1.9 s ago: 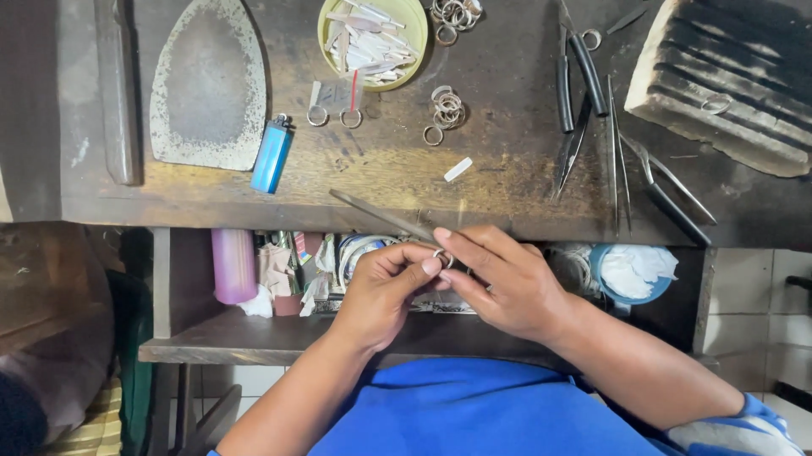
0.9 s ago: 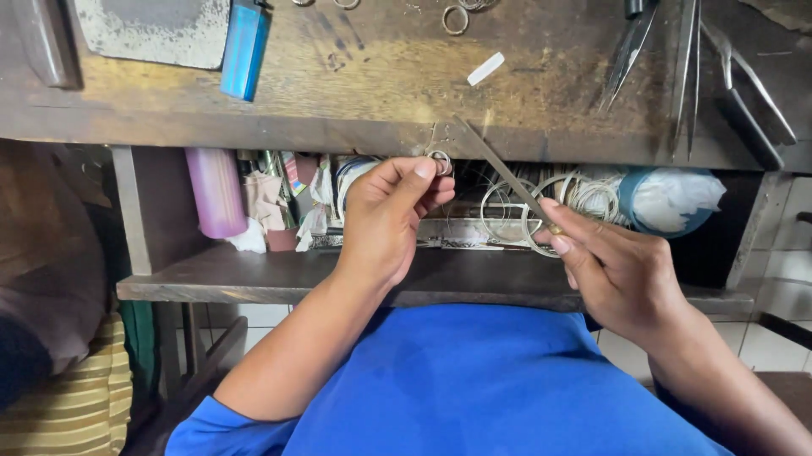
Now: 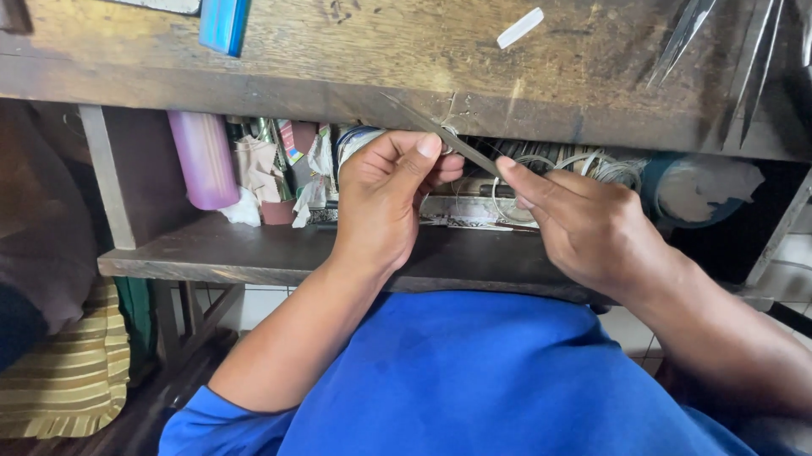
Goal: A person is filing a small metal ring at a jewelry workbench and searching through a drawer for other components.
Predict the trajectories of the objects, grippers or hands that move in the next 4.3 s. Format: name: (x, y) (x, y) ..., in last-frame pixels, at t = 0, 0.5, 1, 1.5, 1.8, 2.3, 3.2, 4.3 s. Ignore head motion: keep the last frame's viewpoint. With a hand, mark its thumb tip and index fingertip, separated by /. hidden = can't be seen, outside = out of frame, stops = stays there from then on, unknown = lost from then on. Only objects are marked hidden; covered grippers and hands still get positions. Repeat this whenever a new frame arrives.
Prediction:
metal hand file with wooden handle: (490, 166) (485, 162) (475, 154) (477, 150) (497, 180) (493, 169) (462, 146) (487, 161)
silver patterned ring: (445, 141) (444, 138) (443, 137) (445, 138) (444, 139) (445, 135) (482, 184) (444, 140)
left hand: (433, 143)/(440, 150) (431, 140)/(438, 148) (432, 138)/(436, 146) (433, 137)/(437, 144) (431, 137)/(439, 146) (433, 136)/(438, 145) (468, 188)/(475, 192) (436, 140)/(440, 147)
right hand: (531, 199)/(518, 166) (525, 189)/(510, 160) (528, 182)/(502, 155) (514, 177)/(499, 149) (537, 204)/(517, 176) (528, 196)/(511, 171) (495, 193)/(491, 144) (524, 185)/(511, 158)

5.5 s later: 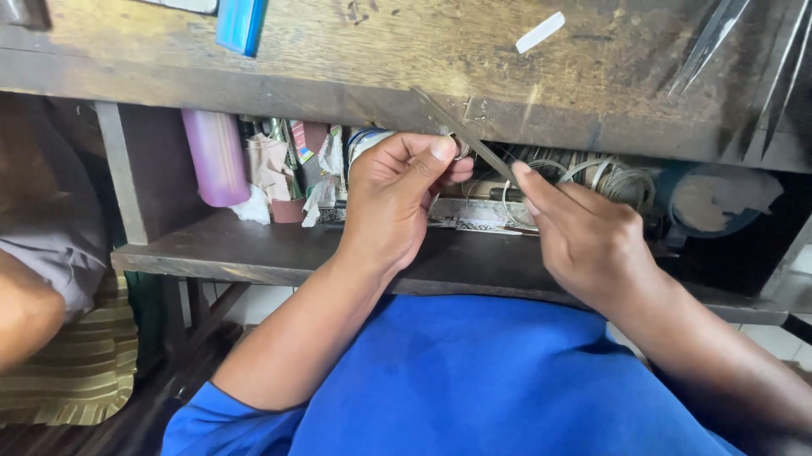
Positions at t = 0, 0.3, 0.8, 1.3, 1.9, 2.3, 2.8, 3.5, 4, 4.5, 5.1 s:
metal hand file with wooden handle: (505, 171) (503, 150) (470, 190) (551, 190) (545, 187) (541, 183) (516, 189) (481, 151) (485, 152) stops
silver patterned ring: (457, 146) (490, 180) (497, 212) (459, 150) (457, 144) (456, 142) (457, 137) (457, 143) stops
left hand: (447, 146)/(450, 150) (478, 183)/(488, 185) (488, 202)/(491, 208) (447, 155)/(455, 159) (446, 149)/(454, 154) stops
right hand: (541, 202)/(527, 170) (518, 199)/(526, 153) (515, 221)/(495, 188) (580, 221)/(567, 182) (580, 214)/(563, 182) (572, 206)/(559, 176) (550, 209)/(534, 181) (522, 182)/(507, 155) (526, 184)/(510, 155) (530, 185)/(511, 152) (529, 191)/(513, 153)

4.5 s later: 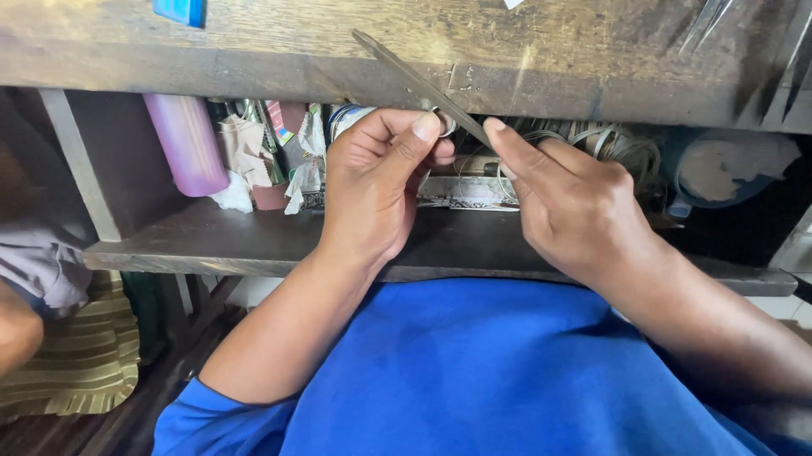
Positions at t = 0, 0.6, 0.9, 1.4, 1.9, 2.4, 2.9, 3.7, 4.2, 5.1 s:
metal hand file with wooden handle: (475, 128) (476, 132) (513, 174) (521, 186) (592, 184) outside outside (809, 233) outside outside
silver patterned ring: (443, 122) (444, 124) (446, 122) (448, 123) (492, 178) (498, 194) (492, 194) (504, 196) (513, 186) (499, 193)
left hand: (431, 123)/(434, 129) (433, 126)/(435, 131) (433, 126)/(433, 134) (433, 128)/(432, 138) (489, 199)/(483, 195) (492, 213)/(491, 212) (485, 204)/(491, 206) (512, 225)/(507, 203) (518, 219)/(518, 212) (509, 218)/(507, 210)
right hand: (524, 166)/(502, 130) (523, 173)/(503, 132) (550, 202)/(532, 169) (553, 213)/(540, 178) (619, 225)/(640, 178) outside (763, 231)/(733, 193) (797, 250)/(760, 226) (804, 227)/(766, 202) outside

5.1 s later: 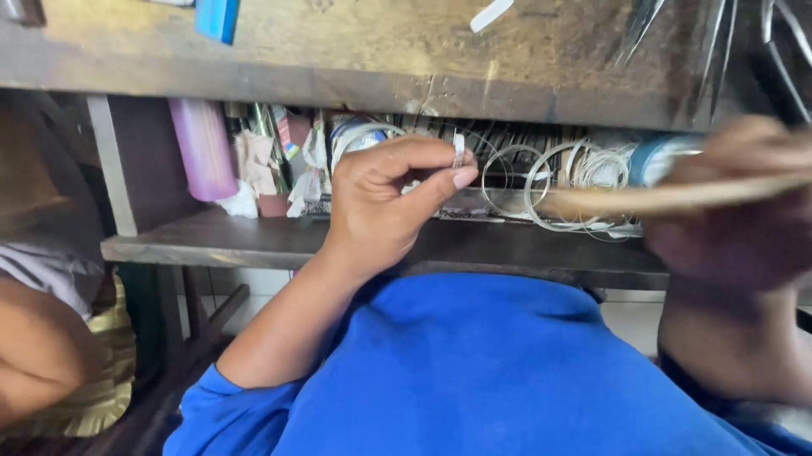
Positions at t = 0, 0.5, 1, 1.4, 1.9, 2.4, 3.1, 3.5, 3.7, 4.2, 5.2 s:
metal hand file with wooden handle: (774, 184) (740, 167) (701, 145) (742, 161) outside (672, 44) (616, 98) (641, 85) (627, 88) (645, 88) (642, 77)
silver patterned ring: (459, 149) (464, 153) (452, 147) (458, 159) (457, 131) (525, 53) (526, 115) (546, 106) (544, 116) (545, 111) (547, 104)
left hand: (469, 172)/(467, 164) (477, 170)/(472, 164) (471, 173)/(466, 169) (475, 177)/(471, 163) (472, 152)/(469, 139) (517, 44)/(551, 29) (535, 76)/(525, 132) (522, 81)/(539, 37) (545, 131)/(565, 82) (545, 135)/(549, 91) (547, 126)/(549, 79)
right hand: (748, 198)/(726, 182) (764, 189)/(726, 178) (697, 169)/(659, 161) (739, 185)/(699, 156) outside/(772, 131) (600, 86)/(567, 79) (508, 135)/(525, 105) (547, 123)/(546, 86) (559, 122)/(549, 125) (579, 105)/(549, 115) (578, 95)/(551, 111)

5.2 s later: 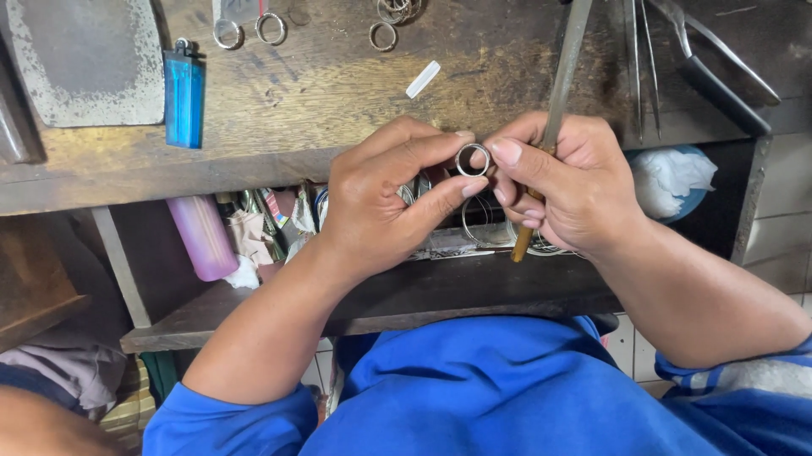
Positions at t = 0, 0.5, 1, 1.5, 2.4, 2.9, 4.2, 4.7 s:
metal hand file with wooden handle: (554, 122) (559, 123) (554, 129) (557, 127) (549, 120) (549, 102) (543, 105) (542, 110)
silver patterned ring: (473, 160) (474, 159) (466, 157) (467, 157) (434, 127) (367, 48) (375, 46) (375, 46)
left hand: (477, 180)/(464, 141) (477, 178)/(463, 134) (457, 161)/(461, 145) (459, 160)/(463, 147) (438, 138)/(432, 130) (379, 44)/(353, 50) outside (434, 144)/(434, 155)
right hand: (500, 147)/(482, 163) (498, 155)/(484, 155) (488, 167)/(476, 145) (488, 166)/(476, 144) (486, 153)/(468, 140) (495, 147)/(469, 131) (497, 150)/(471, 139) (489, 151)/(468, 136)

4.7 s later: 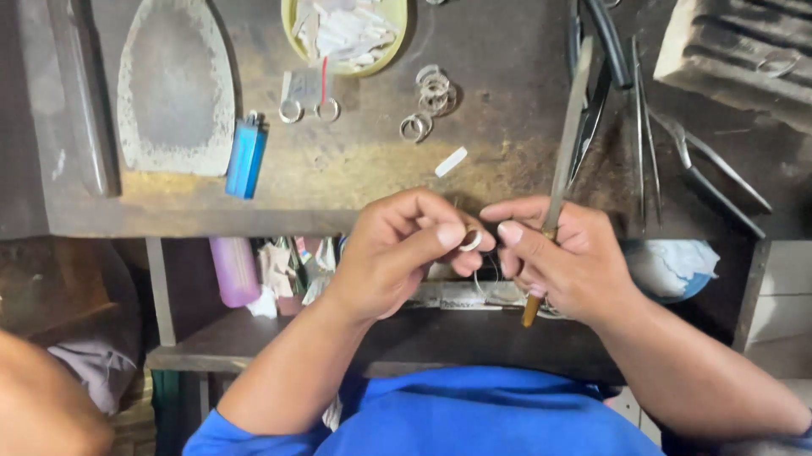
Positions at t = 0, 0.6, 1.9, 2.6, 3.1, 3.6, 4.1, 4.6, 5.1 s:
metal hand file with wooden handle: (556, 200) (548, 242) (564, 237) (558, 242) (556, 241) (559, 237) (564, 234) (560, 234) (557, 235)
gold-tinted metal ring: (469, 239) (478, 253) (486, 249) stops
left hand: (457, 231)/(457, 238) (466, 242)/(479, 214) (476, 250)/(489, 250) (479, 251)/(486, 264) (476, 252)/(481, 269) (472, 250)/(476, 268) (468, 257)/(478, 253) (470, 261)/(480, 258) (477, 268)/(479, 267)
right hand: (505, 229)/(487, 212) (480, 270)/(476, 228) (483, 261)/(497, 231) (478, 264)/(488, 236) (477, 264)/(487, 235) (486, 261)/(491, 227) (495, 259)/(494, 218) (492, 260)/(490, 221) (497, 256)/(499, 243)

